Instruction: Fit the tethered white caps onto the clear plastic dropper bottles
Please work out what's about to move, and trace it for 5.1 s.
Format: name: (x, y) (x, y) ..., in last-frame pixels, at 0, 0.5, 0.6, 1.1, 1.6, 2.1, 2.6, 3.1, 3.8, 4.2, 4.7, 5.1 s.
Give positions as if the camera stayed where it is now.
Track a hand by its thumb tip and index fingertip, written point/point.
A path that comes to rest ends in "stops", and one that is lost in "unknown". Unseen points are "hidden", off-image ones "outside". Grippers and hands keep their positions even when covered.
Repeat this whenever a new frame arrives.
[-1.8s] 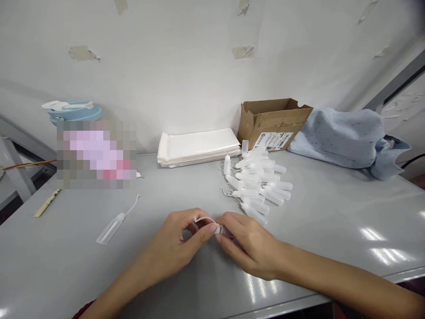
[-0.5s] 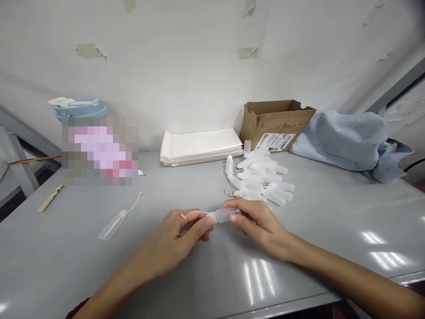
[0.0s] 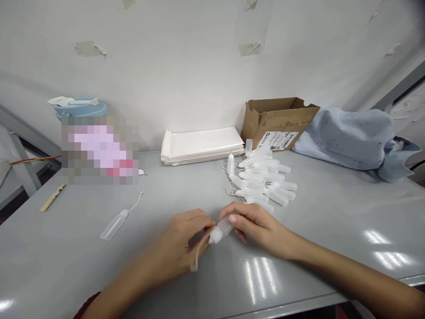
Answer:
clear dropper bottle with tethered cap: (222, 229) (226, 222) (223, 221) (239, 187) (245, 188) (250, 189) (254, 190) stops
clear plastic dropper bottle: (115, 225) (115, 225) (115, 225) (115, 225) (115, 225) (115, 225) (115, 225) (115, 225) (111, 243) (180, 226) (222, 215) (226, 203)
thin white tether strap: (137, 202) (137, 202) (137, 202) (137, 202) (137, 202) (137, 202) (137, 202) (137, 202) (137, 202) (137, 202) (113, 223) (125, 220)
white needle-tip cap: (141, 172) (141, 172) (141, 172) (141, 172) (141, 172) (141, 172) (123, 182) (118, 186) (120, 187) (124, 186) (142, 197) (159, 206)
left hand: (212, 233)/(211, 246) (221, 228)/(206, 248) (219, 230)/(211, 243) (192, 200)/(198, 199) (129, 180)/(134, 173) (135, 183)/(141, 170) (128, 184)/(133, 176) (128, 184)/(127, 181) (129, 187)/(130, 188) (137, 186)/(140, 187) (116, 217)/(118, 216) (132, 214)/(130, 219)
right hand: (227, 214)/(222, 227) (232, 218)/(223, 218) (231, 215)/(225, 220) (245, 193)/(238, 185) (257, 178)/(249, 172) (236, 197)/(229, 185) (104, 266)/(130, 210) (102, 243)/(128, 215) (102, 262)/(115, 243) (177, 232)/(170, 232) (222, 219)/(219, 212) (229, 209)/(235, 209)

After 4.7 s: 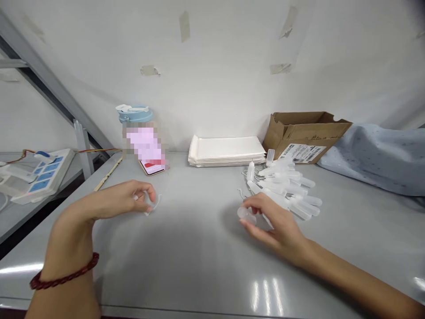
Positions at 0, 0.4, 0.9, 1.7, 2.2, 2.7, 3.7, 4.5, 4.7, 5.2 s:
clear plastic dropper bottle: (247, 214) (251, 205) (249, 219) (248, 221) (247, 227) (246, 235) (249, 223) (251, 225) (252, 225) (254, 226)
thin white tether strap: (155, 206) (163, 205) (221, 204) (229, 206) (229, 208) (232, 215) (230, 203) (229, 209) (231, 210) (233, 214)
white needle-tip cap: (179, 187) (191, 197) (212, 214) (221, 213) (220, 216) (222, 222) (226, 218) (239, 224) stops
left hand: (153, 203)/(153, 202) (164, 203)/(162, 207) (235, 215)/(229, 219) (240, 213)/(237, 218) (242, 218)/(239, 219) (248, 227)/(242, 233) (231, 224)/(231, 201) (241, 228)/(240, 241) (240, 226)/(237, 240) (238, 231)/(237, 238)
right hand: (246, 219)/(243, 212) (253, 211)/(259, 212) (251, 221)/(252, 218) (245, 233)/(245, 216) (244, 240)/(237, 214) (240, 245)/(242, 227) (247, 228)/(240, 217) (253, 227)/(240, 223) (255, 226)/(242, 224) (250, 226)/(245, 226)

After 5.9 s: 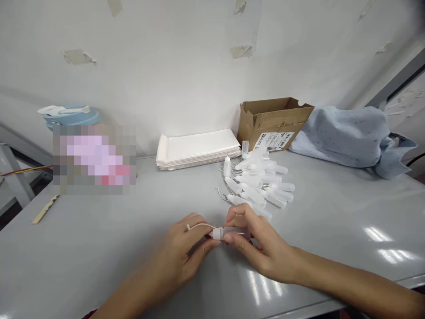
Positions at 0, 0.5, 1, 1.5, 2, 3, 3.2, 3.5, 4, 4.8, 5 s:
clear plastic dropper bottle: (232, 233) (232, 233) (227, 237) (230, 244) (233, 257) (226, 236) (227, 235) (228, 229) (231, 220) stops
thin white tether strap: (201, 224) (203, 222) (204, 223) (205, 247) (204, 241) (201, 225) (206, 235) (207, 224) (205, 219) (202, 213) (207, 212)
white needle-tip cap: (216, 233) (219, 232) (220, 237) (223, 244) (225, 256) (212, 235) (215, 236) (215, 230) (219, 220) stops
left hand: (215, 237)/(215, 244) (216, 229)/(212, 257) (217, 240)/(218, 253) (215, 249)/(224, 254) (228, 254)/(216, 280) (217, 236)/(211, 255) (214, 239)/(218, 249) (200, 223)/(202, 206) (192, 225)/(198, 221) (184, 214)/(181, 218) (193, 219)/(192, 225)
right hand: (228, 236)/(228, 226) (229, 239)/(229, 234) (226, 230)/(232, 237) (227, 234)/(235, 241) (231, 243)/(233, 254) (229, 243)/(216, 234) (227, 239)/(214, 233) (226, 236)/(215, 229) (234, 224)/(220, 216) (236, 224)/(225, 218) (234, 224)/(225, 217)

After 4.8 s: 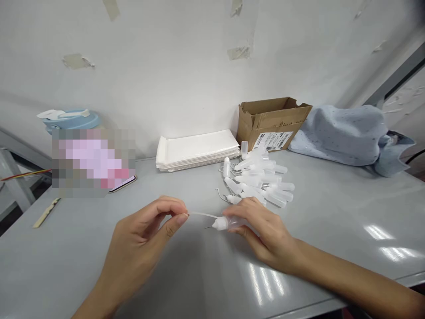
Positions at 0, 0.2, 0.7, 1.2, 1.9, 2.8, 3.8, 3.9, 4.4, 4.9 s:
clear plastic dropper bottle: (234, 223) (234, 222) (232, 223) (231, 224) (233, 218) (228, 223) (193, 189) (193, 189) (196, 190) (182, 185)
thin white tether strap: (203, 214) (207, 213) (209, 215) (208, 215) (211, 206) (208, 214) (170, 198) stops
white needle-tip cap: (220, 223) (221, 223) (220, 223) (218, 225) (221, 218) (217, 223) (184, 186) (184, 186) (185, 188) (177, 193)
left hand: (184, 216)/(182, 220) (193, 221)/(192, 226) (199, 226)/(199, 231) (202, 224)/(200, 230) (202, 216)/(205, 226) (204, 227)/(206, 240) (175, 200)/(173, 191) (175, 198)/(174, 188) (181, 192)/(187, 182) (178, 200)/(179, 195)
right hand: (236, 224)/(225, 219) (234, 225)/(225, 217) (234, 225)/(223, 218) (234, 228)/(220, 219) (237, 223)/(222, 214) (234, 226)/(217, 220) (243, 206)/(226, 205) (244, 207)/(225, 204) (241, 205)/(226, 201) (237, 210)/(226, 202)

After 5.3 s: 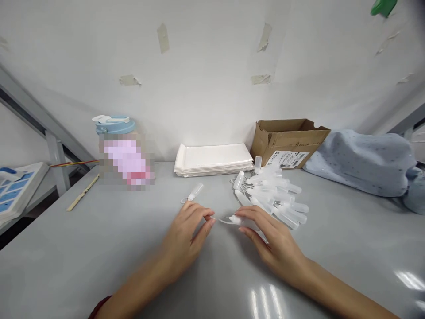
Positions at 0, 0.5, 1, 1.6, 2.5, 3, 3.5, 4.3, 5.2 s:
clear dropper bottle with tethered cap: (244, 222) (243, 224) (240, 229) (240, 229) (240, 231) (240, 232) (238, 234) (239, 224) (238, 230)
left hand: (211, 220)/(217, 218) (213, 223)/(218, 226) (219, 228)/(223, 244) (219, 227)/(221, 244) (219, 230)/(221, 249) (219, 228)/(220, 248) (220, 232)/(221, 252) (213, 225)/(215, 232) (216, 232)/(217, 243)
right hand: (246, 226)/(235, 217) (248, 228)/(235, 221) (247, 234)/(232, 226) (248, 237)/(233, 227) (249, 240)/(234, 231) (250, 240)/(234, 231) (253, 240)/(232, 237) (246, 231)/(238, 218) (248, 234)/(238, 226)

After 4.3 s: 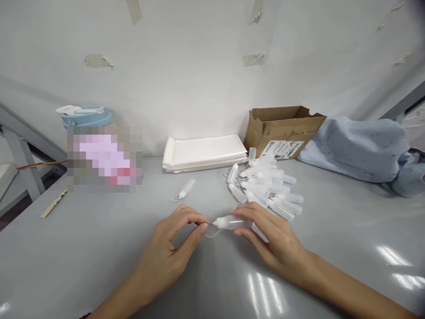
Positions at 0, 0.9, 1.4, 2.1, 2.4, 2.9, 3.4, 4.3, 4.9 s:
clear dropper bottle with tethered cap: (233, 222) (232, 229) (233, 226) (224, 226) (192, 197) (189, 194) (186, 191) (189, 192) (226, 221)
left hand: (205, 225)/(208, 233) (209, 232)/(211, 244) (208, 231)/(211, 234) (203, 228)/(204, 238) (180, 208)/(176, 222) (178, 205)/(168, 223) (175, 200)/(163, 219) (178, 207)/(177, 218) (196, 224)/(200, 231)
right hand: (241, 229)/(232, 216) (243, 232)/(233, 225) (243, 231)/(233, 222) (236, 230)/(226, 218) (228, 232)/(232, 206) (227, 229)/(235, 205) (228, 228)/(232, 210) (228, 229)/(230, 212) (243, 224)/(227, 211)

